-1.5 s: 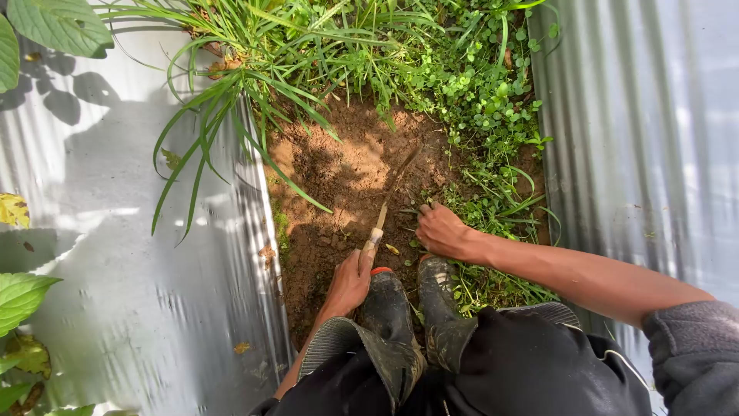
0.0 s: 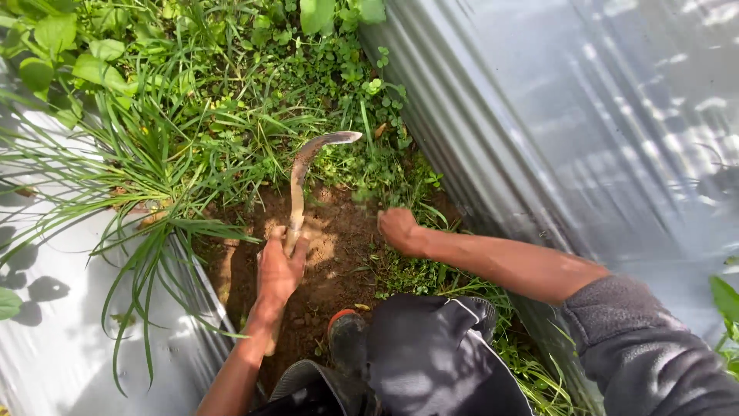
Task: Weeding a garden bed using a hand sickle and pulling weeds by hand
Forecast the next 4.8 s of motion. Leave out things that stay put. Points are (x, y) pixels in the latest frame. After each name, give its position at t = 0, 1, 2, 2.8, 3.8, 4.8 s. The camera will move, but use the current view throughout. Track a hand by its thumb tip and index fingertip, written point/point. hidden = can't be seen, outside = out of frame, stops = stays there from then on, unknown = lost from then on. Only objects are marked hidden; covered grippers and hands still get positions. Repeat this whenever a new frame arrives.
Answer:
hand sickle with wooden handle: (296, 220) (291, 182) (292, 196) (303, 208) (322, 218) (309, 201)
left hand: (309, 236)/(296, 231) (300, 188)/(294, 191) (306, 203)/(303, 201) (304, 211)/(310, 209) (325, 232)/(320, 239) (320, 222)/(325, 231)
right hand: (387, 227)/(394, 228) (376, 171)/(373, 170) (396, 187)/(399, 182) (381, 253)/(390, 265) (406, 256)/(413, 252) (416, 238)/(405, 229)

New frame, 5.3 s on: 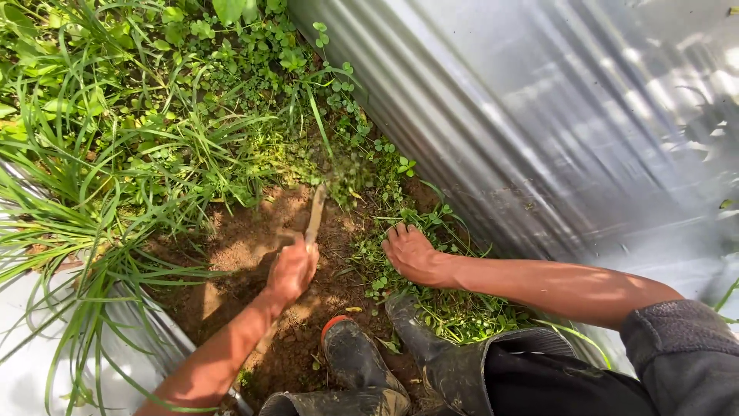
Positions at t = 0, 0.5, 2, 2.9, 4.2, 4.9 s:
hand sickle with wooden handle: (309, 239) (310, 238) (272, 235) (272, 240) (271, 244) (272, 246)
left hand: (306, 243)/(304, 247) (301, 236)/(304, 255) (283, 240)/(277, 246) (281, 251)/(274, 253) (279, 261)/(273, 261) (280, 261)/(274, 261)
right hand: (390, 242)/(383, 231) (398, 248)/(382, 234) (377, 263)/(372, 245) (400, 196)/(398, 191) (376, 198)/(386, 201) (361, 145)/(347, 126)

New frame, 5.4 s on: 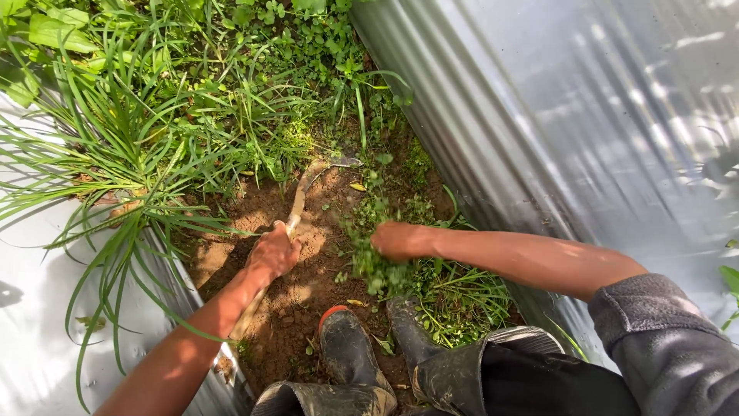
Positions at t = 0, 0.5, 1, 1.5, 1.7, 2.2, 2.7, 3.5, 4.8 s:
hand sickle with wooden handle: (291, 223) (282, 225) (296, 203) (323, 112) (336, 112) (340, 100) (315, 86) (403, 198) (443, 236)
bunch of leafy green weeds: (381, 266) (401, 260) stops
left hand: (296, 244)/(289, 241) (290, 234)/(292, 240) (305, 204)/(302, 211) (323, 100)/(338, 118) (338, 99)/(351, 117) (338, 85)/(348, 101) (319, 73)/(336, 98) (419, 191)/(426, 206) (457, 237)/(454, 246)
right hand: (387, 253)/(389, 254) (399, 207)/(387, 190) (377, 246)/(388, 214) (467, 142)/(477, 123) (491, 136)/(509, 106) (470, 145)/(492, 95) (470, 164)/(503, 110) (484, 189)/(468, 153) (470, 185)/(449, 150)

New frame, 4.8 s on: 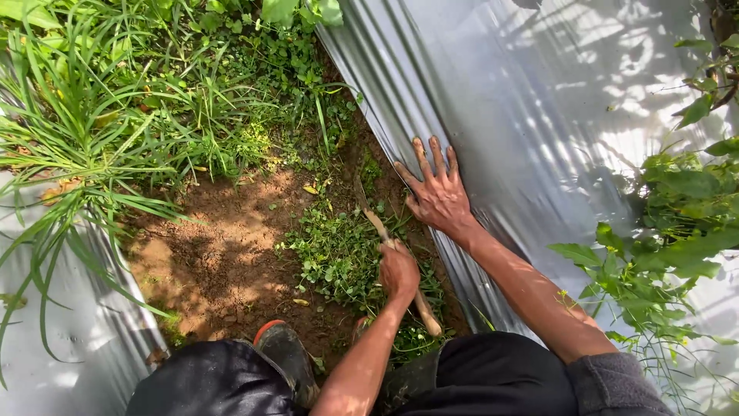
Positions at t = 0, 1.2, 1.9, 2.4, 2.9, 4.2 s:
hand sickle with wooden handle: (387, 242) (400, 250) (373, 251) (386, 240) (402, 254) (399, 249)
left hand: (399, 242)/(397, 251) (412, 254)/(409, 262) (383, 248)/(384, 254) (402, 238)/(401, 246) (412, 252)/(413, 256) (412, 250)/(413, 258)

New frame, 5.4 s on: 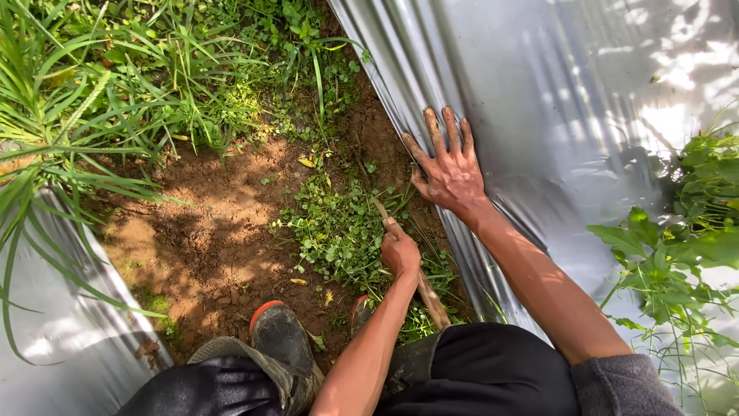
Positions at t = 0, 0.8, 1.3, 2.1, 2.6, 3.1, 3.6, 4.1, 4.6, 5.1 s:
hand sickle with wooden handle: (391, 225) (393, 225) (404, 207) (374, 201) (384, 177) (383, 198) (275, 176) (275, 216) (265, 191) (281, 216)
left hand: (390, 219)/(411, 240) (393, 220)/(413, 241) (401, 211)/(420, 229) (372, 196)/(390, 212) (377, 181)/(392, 195) (375, 184)/(395, 198) (298, 182)/(283, 184) (277, 221)/(274, 233) (272, 201)/(265, 203) (283, 217)/(275, 218)

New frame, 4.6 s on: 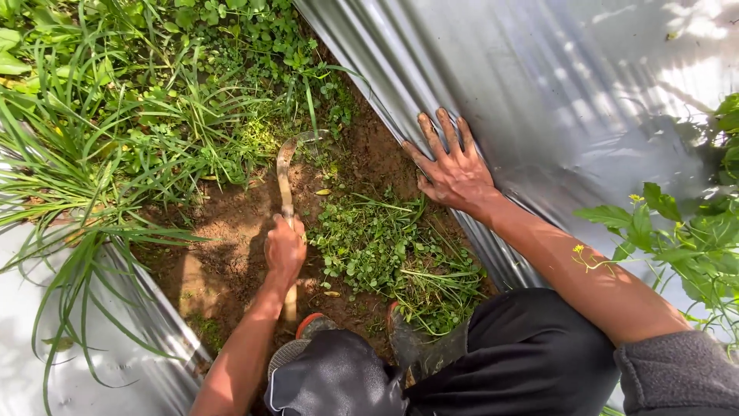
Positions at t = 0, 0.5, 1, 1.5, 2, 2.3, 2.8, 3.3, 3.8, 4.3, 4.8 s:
hand sickle with wooden handle: (288, 214) (306, 235) (280, 217) (303, 232) (291, 220) (299, 225) (270, 237) (295, 239) (302, 242) (301, 268) (292, 223)
left hand: (295, 223)/(290, 225) (307, 237)/(301, 238) (292, 230)/(283, 228) (305, 236)/(300, 237) (293, 227)/(289, 230) (299, 235)/(296, 236) (284, 242)/(277, 242) (296, 246)/(288, 244) (300, 253)/(293, 252) (307, 273)/(297, 273) (295, 233)/(288, 235)

